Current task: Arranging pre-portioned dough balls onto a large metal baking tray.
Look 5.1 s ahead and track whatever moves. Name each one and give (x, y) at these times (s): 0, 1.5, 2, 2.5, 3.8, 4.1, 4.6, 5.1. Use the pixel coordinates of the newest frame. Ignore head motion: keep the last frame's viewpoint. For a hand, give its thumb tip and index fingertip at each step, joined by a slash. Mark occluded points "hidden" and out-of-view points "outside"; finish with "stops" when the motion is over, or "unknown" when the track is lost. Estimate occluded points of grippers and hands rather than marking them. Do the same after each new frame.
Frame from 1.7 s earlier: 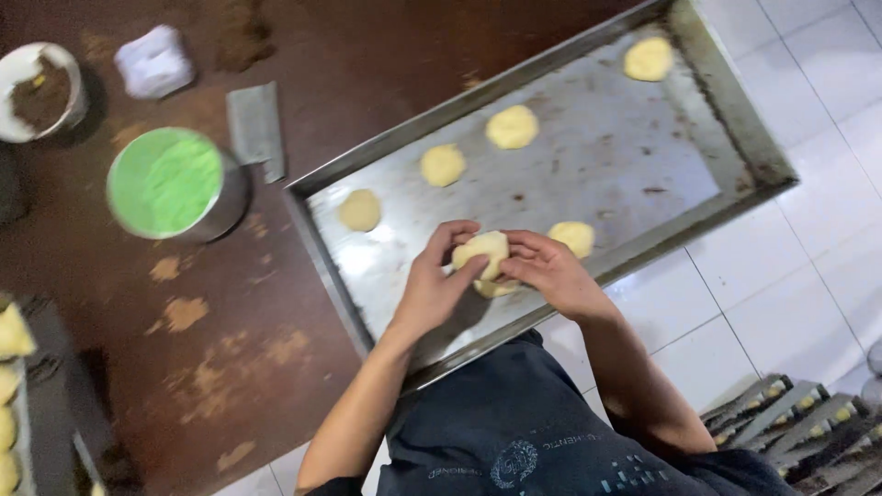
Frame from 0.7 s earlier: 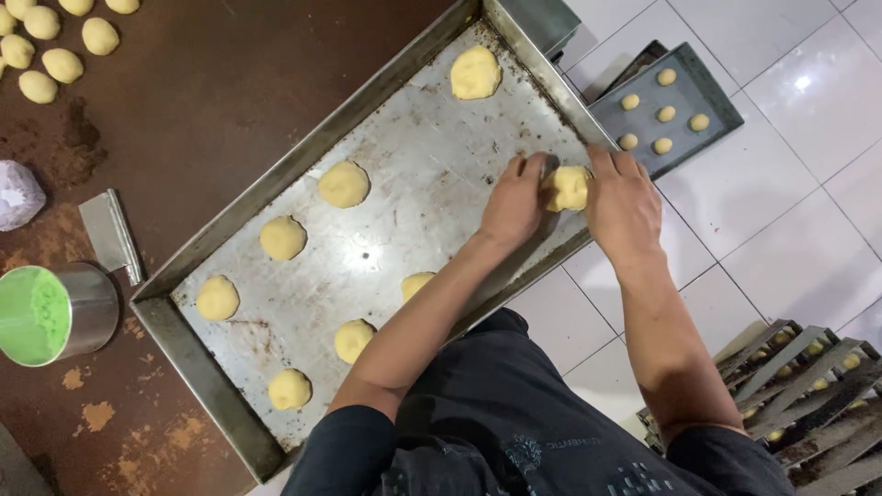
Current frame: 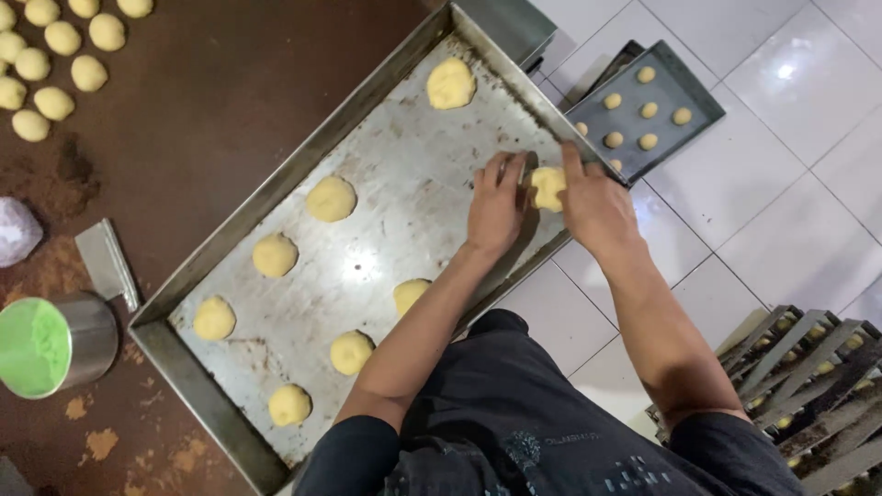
pale yellow dough ball: (549, 187) (524, 208) (528, 243) stops
pale yellow dough ball: hidden hidden hidden hidden outside (307, 350) (464, 181) (447, 123)
left hand: (524, 191)/(523, 153) (508, 200)/(513, 166) (467, 246)/(444, 192) outside outside (297, 364)/(294, 326) (462, 187)/(453, 172) (430, 137)/(411, 107)
right hand: (562, 200)/(568, 146) (550, 205)/(524, 174) (534, 214)/(536, 177) (426, 252)/(420, 239) (265, 418)/(242, 396) (331, 373)/(305, 326) (478, 194)/(468, 163) (458, 123)/(452, 90)

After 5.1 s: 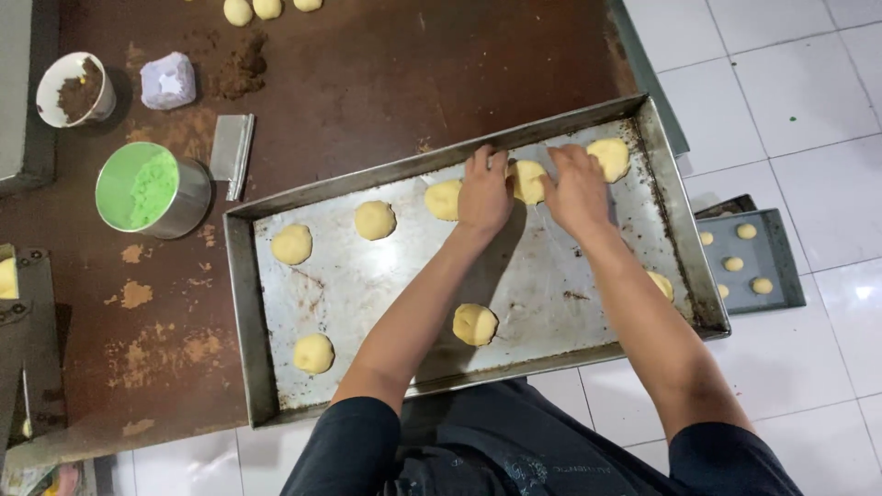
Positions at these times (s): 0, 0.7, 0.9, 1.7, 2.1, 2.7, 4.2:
pale yellow dough ball: (528, 180) (524, 180) (528, 178) (526, 183) (546, 180) stops
left hand: (507, 184)/(505, 152) (515, 215)/(503, 157) (515, 204)/(506, 159) (530, 249)/(518, 187) (243, 291)/(195, 261) outside (498, 321)/(500, 288)
right hand: (538, 185)/(546, 156) (538, 204)/(537, 153) (533, 198)/(535, 154) (524, 213)/(527, 170) (556, 222)/(570, 194) (449, 222)/(448, 205) (514, 315)/(513, 291)

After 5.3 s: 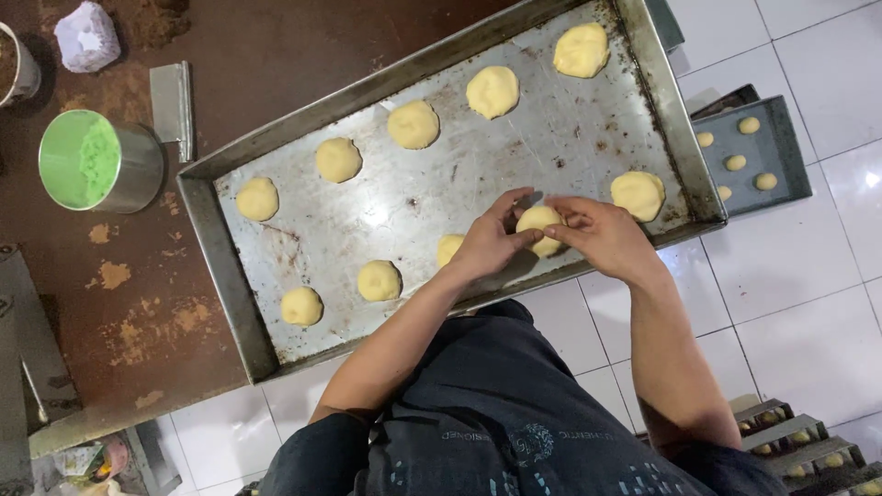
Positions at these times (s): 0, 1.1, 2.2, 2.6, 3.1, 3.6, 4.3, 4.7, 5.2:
pale yellow dough ball: (540, 229) (554, 205) (605, 214) (624, 218) stops
pale yellow dough ball: hidden hidden hidden hidden (15, 303) (313, 306) (331, 269) (343, 234) (334, 239)
left hand: (538, 235)/(532, 190) (550, 271)/(579, 225) (4, 313)/(27, 316) outside (27, 314)/outside (301, 329)/(288, 288) (318, 276)/(319, 254) (327, 234)/(321, 214) (314, 240)/(307, 218)
right hand: (549, 230)/(555, 194) (586, 212)/(589, 187) (349, 261)/(350, 247) (231, 324)/(231, 302) (237, 319)/(234, 294) (328, 313)/(331, 290) (324, 276)/(336, 220) (340, 234)/(356, 178) (348, 228)/(339, 203)

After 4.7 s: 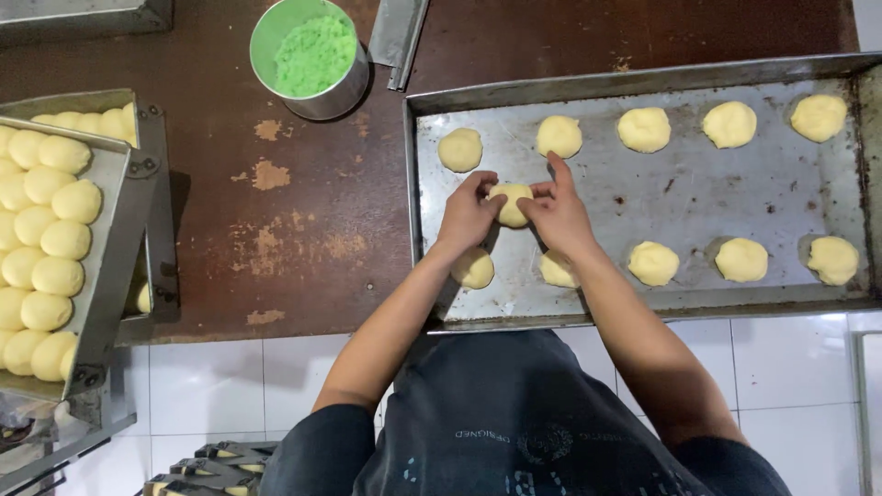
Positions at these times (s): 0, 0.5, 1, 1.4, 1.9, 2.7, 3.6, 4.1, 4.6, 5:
pale yellow dough ball: hidden hidden hidden hidden hidden (304, 186) (592, 203) (584, 190) (580, 177) (579, 174)
left hand: (503, 199)/(496, 179) (501, 200)/(501, 176) (521, 253)/(527, 199) (384, 202)/(363, 161) (105, 208)/(97, 200) (280, 183)/(285, 158) (589, 215)/(584, 188) (580, 180)/(571, 169) (559, 180)/(568, 145) (558, 185)/(565, 150)
right hand: (520, 202)/(553, 152) (539, 198)/(538, 171) (559, 202)/(566, 172) (566, 230)/(572, 210) (522, 228)/(530, 200) (483, 250)/(483, 222) (612, 215)/(620, 198) (604, 191)/(605, 173) (607, 174)/(601, 149) (605, 183)/(603, 150)

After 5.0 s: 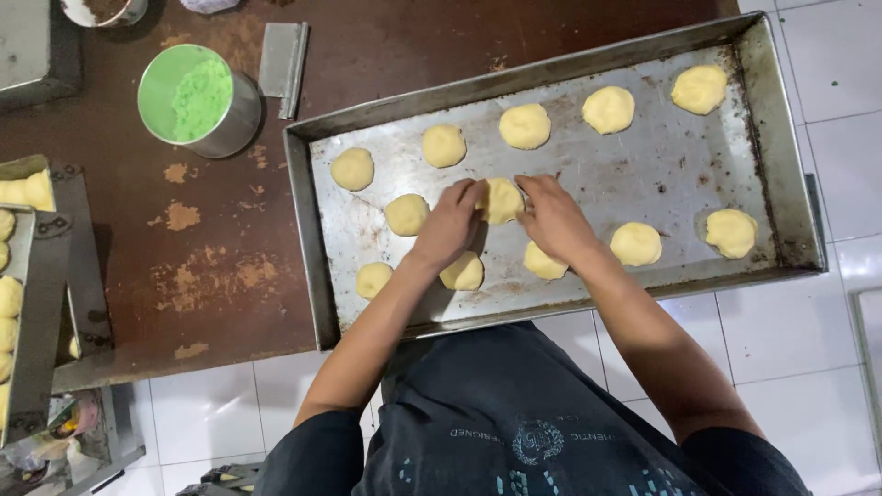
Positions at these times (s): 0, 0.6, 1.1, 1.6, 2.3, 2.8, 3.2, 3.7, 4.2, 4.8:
pale yellow dough ball: hidden hidden hidden hidden outside (354, 242) (539, 214) (591, 185) (600, 177) (587, 196)
left hand: (479, 215)/(479, 182) (474, 211)/(481, 168) (468, 246)/(444, 173) (7, 302)/(22, 284) outside (352, 264)/(349, 228) (534, 226)/(526, 206) (586, 180)/(574, 147) (602, 226)/(597, 161) (569, 249)/(562, 174)
right hand: (523, 209)/(517, 177) (523, 223)/(530, 179) (534, 231)/(544, 196) (462, 248)/(467, 234) (366, 287)/(373, 260) (382, 268)/(385, 216) (552, 233)/(556, 209) (609, 184)/(620, 151) (618, 185)/(606, 168) (583, 217)/(589, 167)

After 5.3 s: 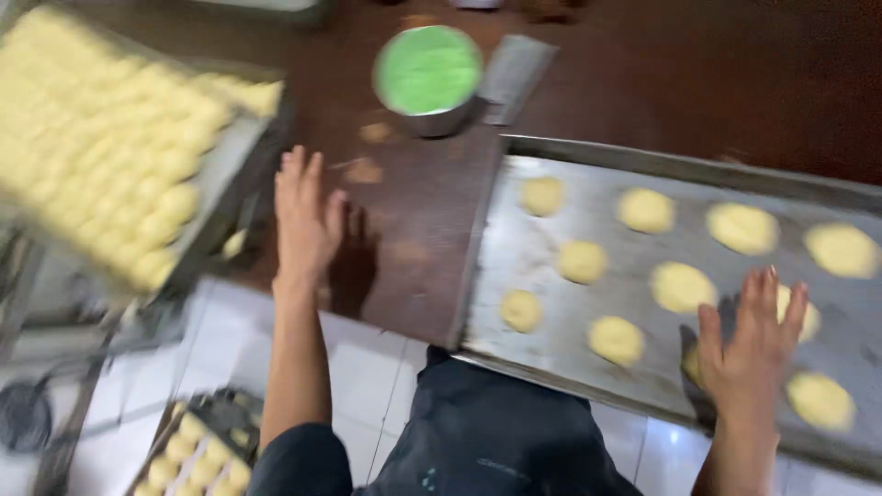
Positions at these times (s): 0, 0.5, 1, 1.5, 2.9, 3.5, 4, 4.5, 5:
pale yellow dough ball: hidden hidden (176, 164) (533, 238) outside outside outside outside outside
left hand: (337, 194)/(316, 155) (174, 178)/(191, 172) (174, 172)/(161, 151) (520, 261)/(535, 219) outside (872, 303)/outside (872, 342)/outside (859, 368)/outside (876, 289)/outside
right hand: (707, 308)/(752, 275) (581, 293)/(582, 279) (544, 288)/(550, 270) (545, 286)/(572, 238) outside outside outside (856, 356)/outside outside

